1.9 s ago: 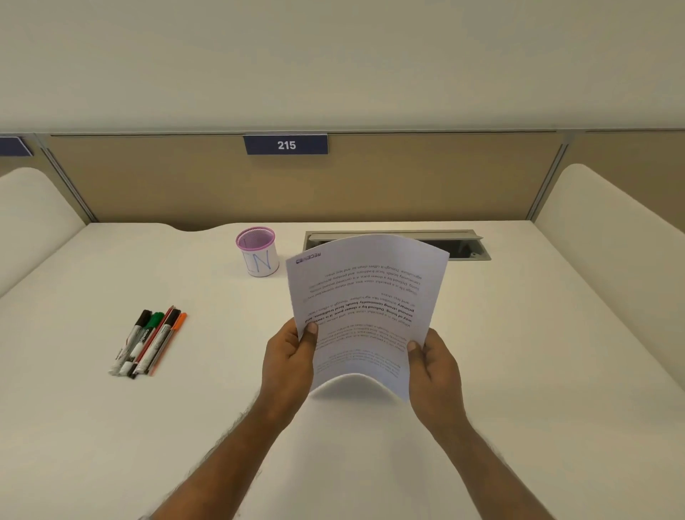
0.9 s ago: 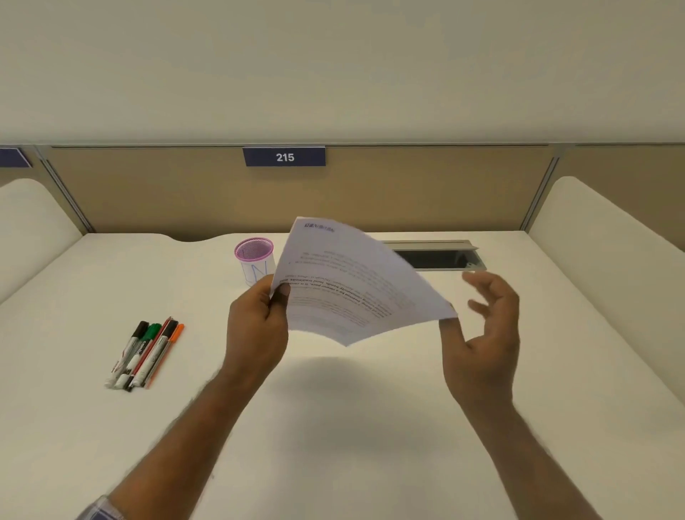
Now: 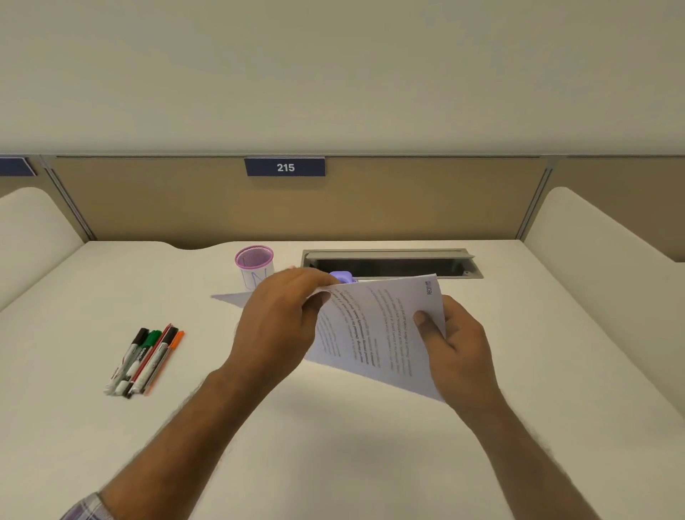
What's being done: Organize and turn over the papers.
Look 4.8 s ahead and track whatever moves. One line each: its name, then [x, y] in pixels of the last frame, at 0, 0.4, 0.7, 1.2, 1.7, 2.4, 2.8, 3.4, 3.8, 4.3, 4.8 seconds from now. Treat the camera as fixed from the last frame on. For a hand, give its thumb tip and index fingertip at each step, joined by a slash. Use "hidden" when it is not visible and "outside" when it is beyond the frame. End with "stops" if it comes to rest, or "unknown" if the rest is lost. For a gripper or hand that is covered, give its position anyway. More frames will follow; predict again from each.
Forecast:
stack of printed white papers: [353, 330] [357, 324] [350, 333] [356, 314] [356, 354] [358, 356] [359, 349] [362, 347] [364, 350] [365, 321] [348, 319]
left hand: [328, 294]/[332, 282] [271, 292]/[229, 254] [252, 303]/[265, 288] [263, 311]/[278, 305] [281, 367]/[293, 362] [286, 373]/[297, 363] [293, 374]/[302, 363] [289, 348]/[302, 339] [308, 338]/[265, 297] [308, 344]/[264, 336] [326, 343]/[330, 332]
right hand: [416, 311]/[408, 304] [444, 310]/[431, 299] [448, 317]/[431, 306] [452, 320]/[442, 308] [439, 370]/[431, 363] [435, 377]/[428, 371] [434, 378]/[426, 370] [435, 373]/[425, 363] [432, 376]/[422, 360] [423, 375]/[417, 358] [390, 387]/[386, 368]

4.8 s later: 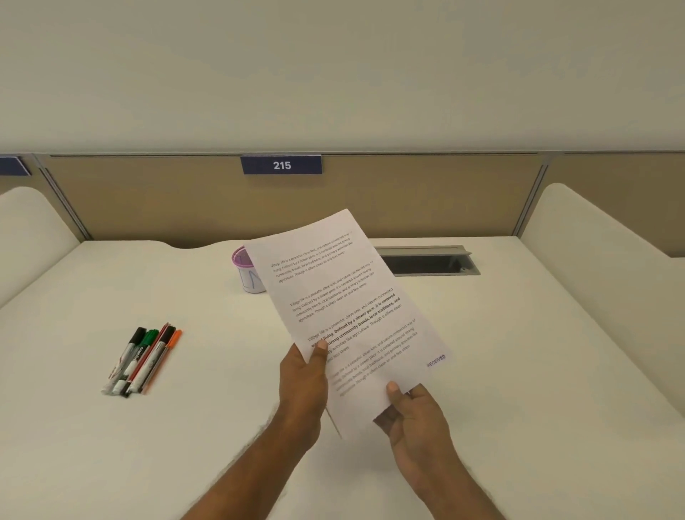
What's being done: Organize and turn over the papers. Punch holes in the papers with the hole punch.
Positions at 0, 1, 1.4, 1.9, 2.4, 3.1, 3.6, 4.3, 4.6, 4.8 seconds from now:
stack of printed white papers: [345, 316] [364, 366] [379, 367] [380, 366] [382, 366] [382, 367] [377, 393] [397, 409] [412, 403] [411, 402]
purple hole punch: [338, 279] [338, 279] [338, 279] [338, 279] [343, 284] [307, 331] [281, 412] [311, 414] [332, 411] [332, 413]
left hand: [323, 341]/[327, 329] [331, 378]/[341, 376] [338, 362]/[336, 365] [335, 292]/[328, 278] [336, 284]/[339, 273] [304, 328]/[299, 330] [278, 404]/[275, 407] [310, 402]/[306, 406] [331, 401]/[328, 405] [329, 396]/[325, 410]
right hand: [387, 383]/[384, 365] [412, 375]/[404, 374] [420, 371]/[413, 370] [424, 372]/[416, 369] [424, 372]/[417, 369] [424, 372]/[417, 369] [421, 398]/[415, 393] [449, 415]/[440, 409] [465, 406]/[457, 402] [461, 404]/[453, 399]

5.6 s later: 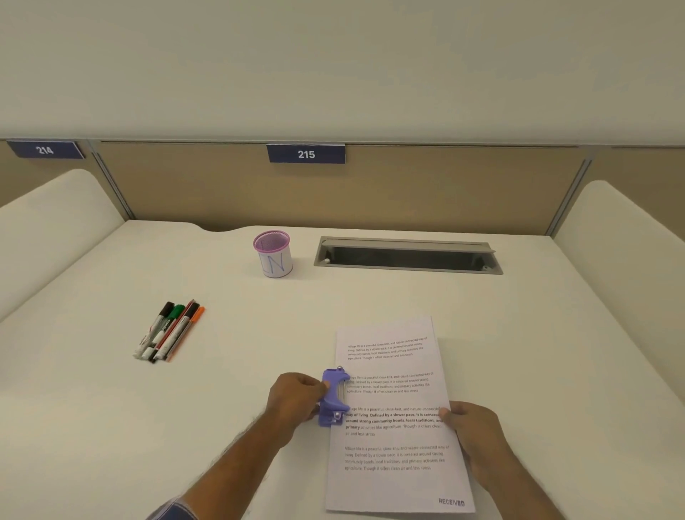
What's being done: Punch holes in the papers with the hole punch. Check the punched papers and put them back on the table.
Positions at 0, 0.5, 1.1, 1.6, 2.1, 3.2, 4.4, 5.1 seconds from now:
stack of printed white papers: [393, 405] [393, 408] [390, 409] [391, 412] [391, 410] [404, 407] [453, 293] [465, 324]
purple hole punch: [333, 397] [332, 398] [331, 407] [333, 401] [333, 400] [327, 395] [387, 419] [387, 419]
left hand: [327, 383]/[323, 391] [332, 335]/[321, 341] [334, 342]/[316, 335] [332, 344]/[316, 336] [332, 344]/[317, 336] [325, 388]/[323, 370] [398, 293]/[404, 282] [405, 313]/[425, 306]
right hand: [441, 415]/[433, 409] [440, 416]/[432, 413] [438, 416]/[430, 414] [436, 415]/[430, 412] [436, 414]/[430, 412] [451, 415]/[443, 412] [515, 333]/[512, 320] [523, 347]/[509, 336]

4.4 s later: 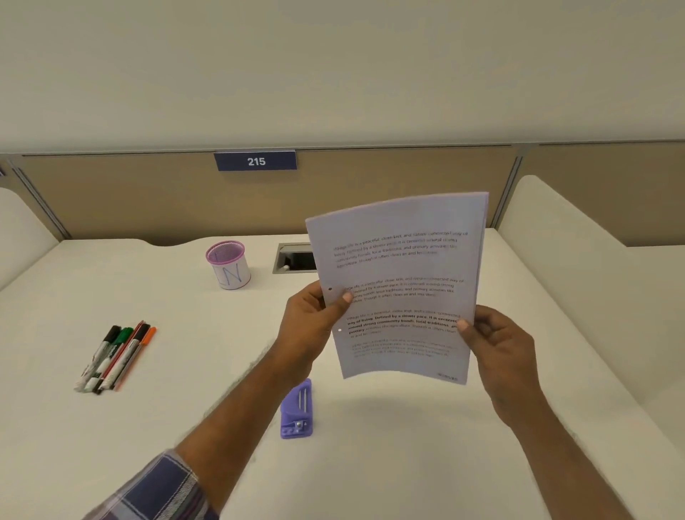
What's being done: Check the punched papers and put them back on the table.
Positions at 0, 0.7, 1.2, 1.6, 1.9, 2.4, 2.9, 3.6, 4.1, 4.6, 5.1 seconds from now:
stack of printed white papers: [400, 289] [414, 318] [411, 327] [394, 321] [365, 292] [377, 301] [383, 317] [403, 327] [410, 341] [406, 345] [407, 345]
left hand: [349, 294]/[354, 283] [357, 313]/[375, 305] [355, 331]/[374, 326] [340, 326]/[356, 324] [326, 312]/[338, 303] [332, 327]/[337, 312] [289, 270]/[282, 260] [341, 328]/[342, 321] [347, 350]/[347, 341] [345, 345]/[344, 336] [330, 308]/[299, 291]
right hand: [459, 322]/[455, 310] [467, 334]/[455, 325] [458, 348]/[446, 337] [450, 351]/[459, 338] [448, 345]/[451, 342] [439, 344]/[433, 326] [464, 339]/[454, 322] [472, 350]/[469, 340] [478, 368]/[473, 359] [477, 372]/[471, 362] [472, 368]/[465, 354]

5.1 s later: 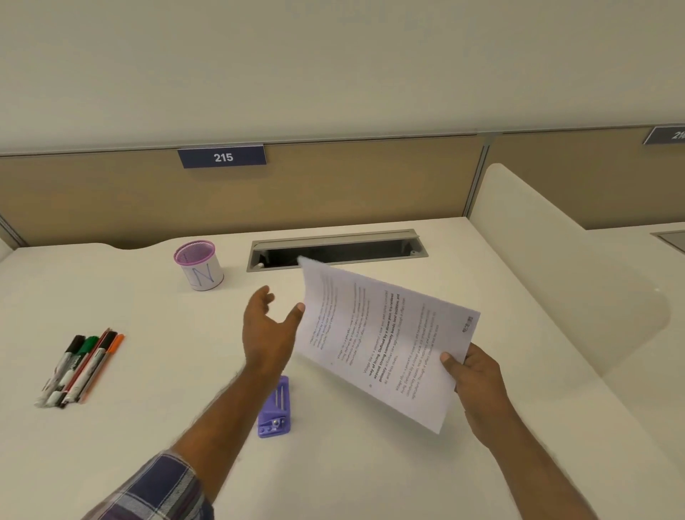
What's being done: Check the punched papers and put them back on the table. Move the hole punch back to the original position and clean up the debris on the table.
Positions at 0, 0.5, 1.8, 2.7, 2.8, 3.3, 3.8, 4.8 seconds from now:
stack of printed white papers: [380, 336] [374, 322] [452, 305] [473, 302] [472, 303] [474, 297] stops
left hand: [302, 303]/[271, 288] [340, 365]/[346, 363] [421, 317]/[431, 314] [444, 305]/[444, 307] [448, 302]/[439, 304] [424, 309]/[410, 302] [289, 329]/[280, 315] [237, 379]/[228, 349]
right hand: [443, 354]/[437, 341] [422, 368]/[422, 346] [512, 320]/[515, 325] [530, 313]/[528, 314] [528, 311]/[529, 315] [501, 305]/[512, 306] [389, 336]/[396, 317] [258, 433]/[257, 381]

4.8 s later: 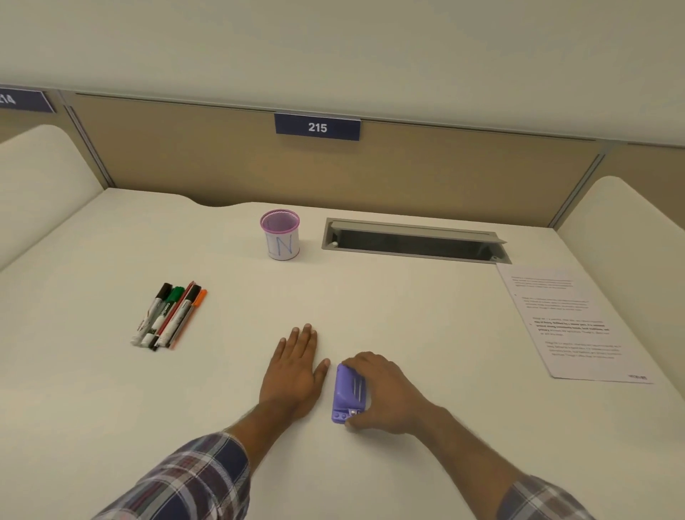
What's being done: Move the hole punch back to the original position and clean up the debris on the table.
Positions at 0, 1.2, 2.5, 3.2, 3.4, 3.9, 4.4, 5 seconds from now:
purple hole punch: [349, 393] [386, 320] [375, 249] stops
left hand: [324, 358]/[310, 325] [328, 313]/[317, 286] [328, 310]/[316, 283] stops
right hand: [344, 417]/[342, 364] [370, 325]/[392, 319] [358, 253]/[399, 251] [369, 341]/[361, 338] [360, 362]/[356, 359] [360, 363]/[356, 370] [305, 211]/[302, 217] [292, 202]/[286, 205]

